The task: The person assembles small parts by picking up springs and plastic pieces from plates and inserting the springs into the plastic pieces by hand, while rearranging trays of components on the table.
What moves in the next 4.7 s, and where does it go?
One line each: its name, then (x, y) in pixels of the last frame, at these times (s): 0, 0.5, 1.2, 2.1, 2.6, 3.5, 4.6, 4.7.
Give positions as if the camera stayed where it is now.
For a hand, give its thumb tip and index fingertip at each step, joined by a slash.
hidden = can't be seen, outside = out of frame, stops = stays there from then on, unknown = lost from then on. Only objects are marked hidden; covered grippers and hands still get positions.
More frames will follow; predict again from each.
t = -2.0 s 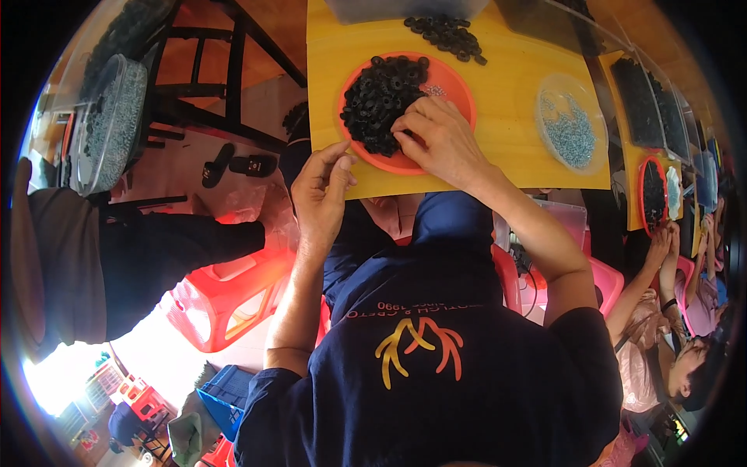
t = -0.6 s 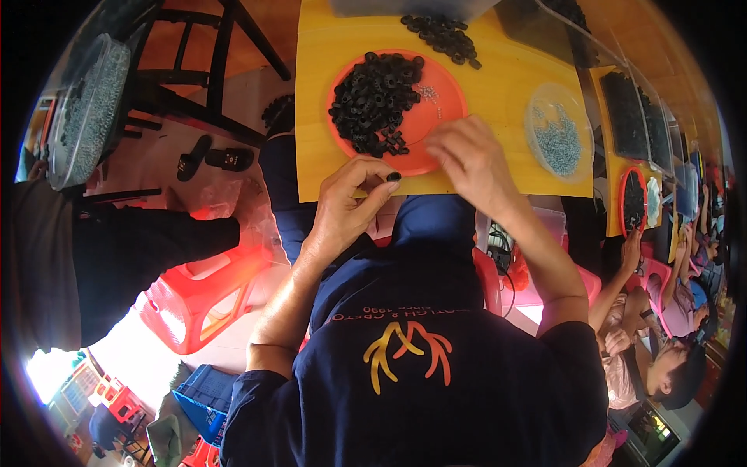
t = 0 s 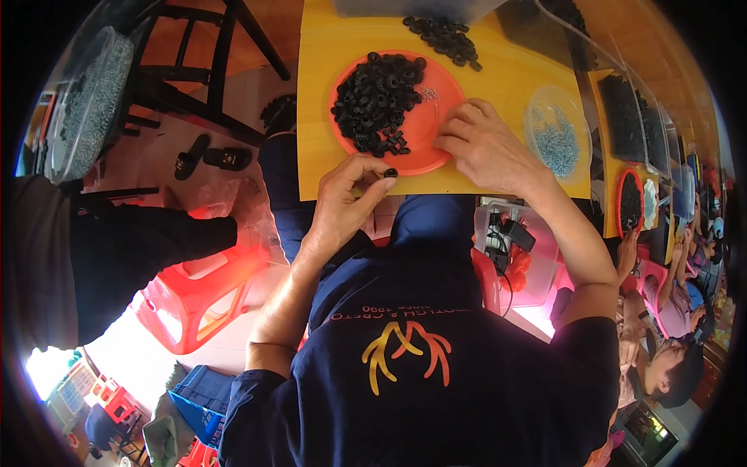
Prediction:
black plastic housing piece: (390, 173) (399, 166) (403, 168) (383, 179) (387, 171) (400, 171) (412, 187) (412, 185)
left hand: (389, 181)/(384, 172) (400, 175)/(397, 163) (403, 180)/(400, 170) (382, 187)/(381, 176) (387, 182)/(385, 169) (401, 178)/(400, 167) (414, 193)/(415, 189) (415, 194)/(415, 189)
right hand: (458, 154)/(444, 141) (437, 153)/(434, 138) (416, 189)/(407, 159) (419, 170)/(416, 161) (425, 158)/(415, 148) (413, 168)/(411, 160) (422, 191)/(443, 201) (421, 191)/(443, 203)

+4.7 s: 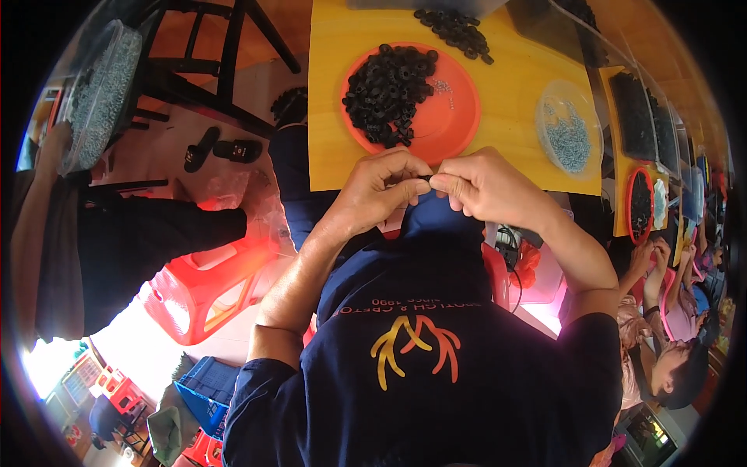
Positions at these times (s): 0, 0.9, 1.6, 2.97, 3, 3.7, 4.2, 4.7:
black plastic housing piece: (424, 177) (432, 160) hidden hidden hidden hidden hidden hidden
left hand: (426, 186)/(426, 181) (430, 164)/(441, 141) outside (344, 154)/(349, 141) (344, 154)/(349, 141) (348, 155)/(352, 141) stops
right hand: (433, 183)/(455, 196) (451, 144)/(412, 160) (464, 144)/(448, 144) (409, 140)/(400, 132) (410, 141)/(400, 132) (392, 133)/(402, 128) (397, 152)/(392, 143) (383, 133)/(396, 129)

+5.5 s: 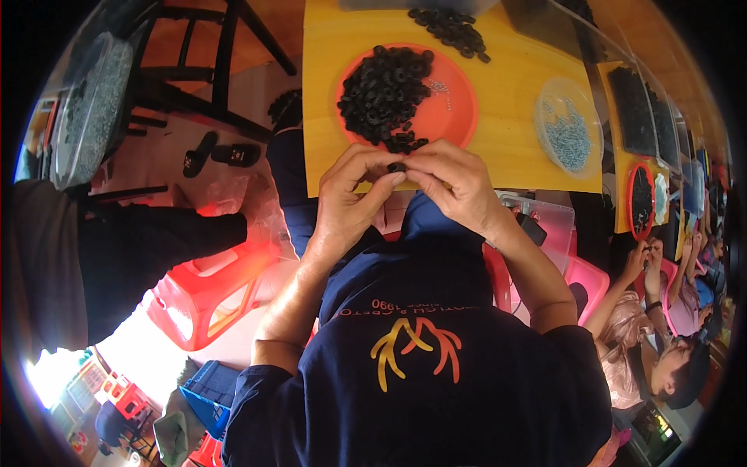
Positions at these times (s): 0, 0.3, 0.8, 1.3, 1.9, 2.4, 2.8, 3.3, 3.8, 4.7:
black plastic housing piece: (397, 167) (391, 170) (386, 167) (378, 163) (411, 162) (387, 162) (377, 163) (403, 166) (408, 171) (411, 179)
small black plastic insert: hidden hidden hidden hidden hidden hidden hidden (439, 164) (440, 157) (421, 176)
left hand: (394, 177)/(395, 161) (393, 180)/(392, 165) (389, 176)/(389, 158) (379, 171)/(375, 161) (413, 172)/(411, 159) (388, 170)/(387, 160) (378, 172)/(376, 162) (402, 175)/(401, 163) (408, 182)/(409, 167) (405, 181)/(408, 170)
right hand: (412, 174)/(411, 161) (469, 125)/(459, 108) (476, 146)/(457, 126) (473, 161)/(458, 147) (423, 161)/(420, 152) (446, 144)/(443, 123) (436, 173)/(434, 139) (443, 173)/(437, 162) (446, 165)/(431, 144) (432, 176)/(425, 169)

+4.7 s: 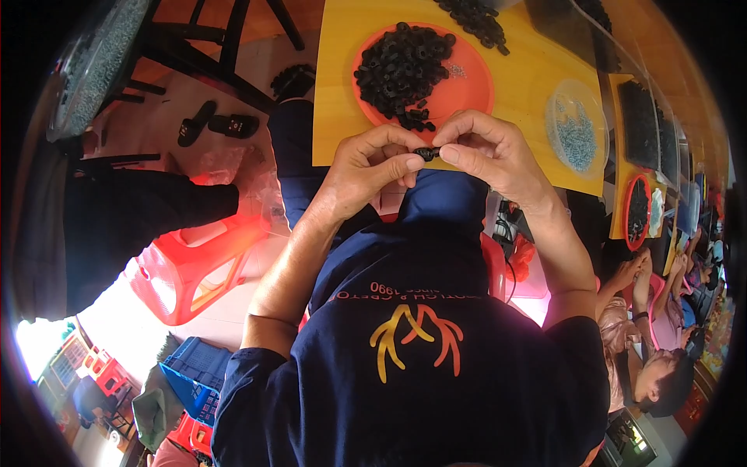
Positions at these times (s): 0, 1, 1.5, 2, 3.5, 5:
black plastic housing piece: (424, 154) (430, 170) (439, 159) (446, 144) hidden hidden
left hand: (416, 156)/(420, 146) (429, 175)/(429, 171) (439, 173)/(445, 146) (435, 156)/(451, 122) (316, 107)/(316, 91) (385, 145)/(385, 125)
right hand: (447, 152)/(440, 145) (443, 179)/(460, 184) (463, 153)/(420, 164) (474, 134)/(434, 140) (431, 121)/(425, 116) (403, 139)/(403, 120)

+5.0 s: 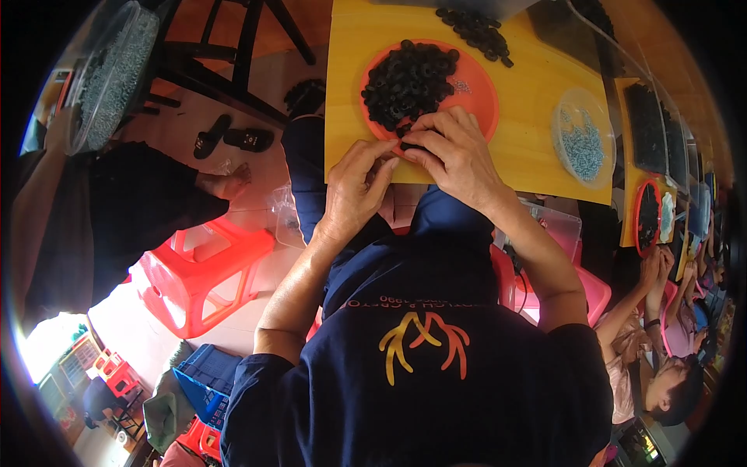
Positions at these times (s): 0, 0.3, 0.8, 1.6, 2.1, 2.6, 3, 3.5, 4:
black plastic housing piece: (409, 146) (405, 149) (404, 160) (392, 152) (391, 149) (405, 145) (426, 164) (432, 182) (431, 188)
left hand: (394, 162)/(393, 142) (397, 161)/(395, 144) (398, 165)/(398, 151) (393, 160)/(392, 147) (390, 158)/(390, 146) (403, 152)/(401, 139) (422, 171)/(424, 158) (427, 185)/(428, 179) (422, 186)/(427, 180)
right hand: (411, 155)/(411, 137) (413, 161)/(410, 142) (414, 161)/(414, 148) (487, 115)/(475, 102) (473, 118)/(473, 108) (459, 138)/(460, 129) (441, 167)/(445, 154) (434, 175)/(444, 161) (437, 177)/(441, 169)

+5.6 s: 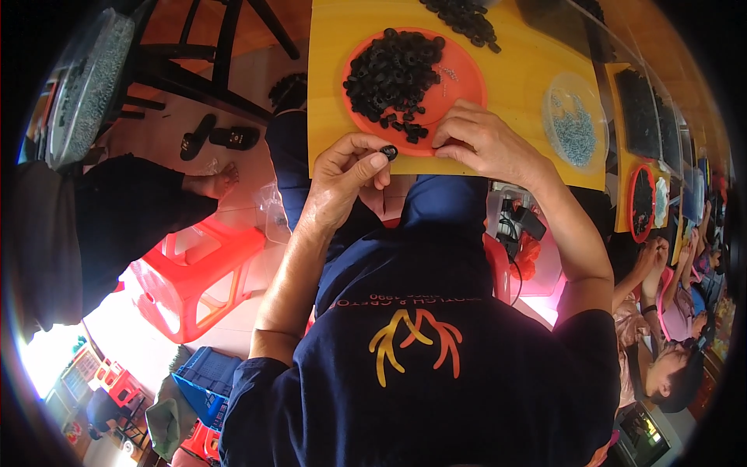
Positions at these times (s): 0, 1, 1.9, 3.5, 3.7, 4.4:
black plastic housing piece: (389, 152) (402, 145) (407, 150) (423, 154) (427, 145) (445, 141)
left hand: (381, 155)/(387, 145) (395, 149)/(399, 137) (405, 151)/(409, 144) (419, 157)/(423, 150) (422, 148)/(425, 137) (439, 151)/(454, 118)
right hand: (443, 154)/(443, 141) (421, 139)/(411, 136) (419, 151)/(426, 143) (435, 161)/(451, 169) (434, 154)/(435, 168) (468, 133)/(430, 137)

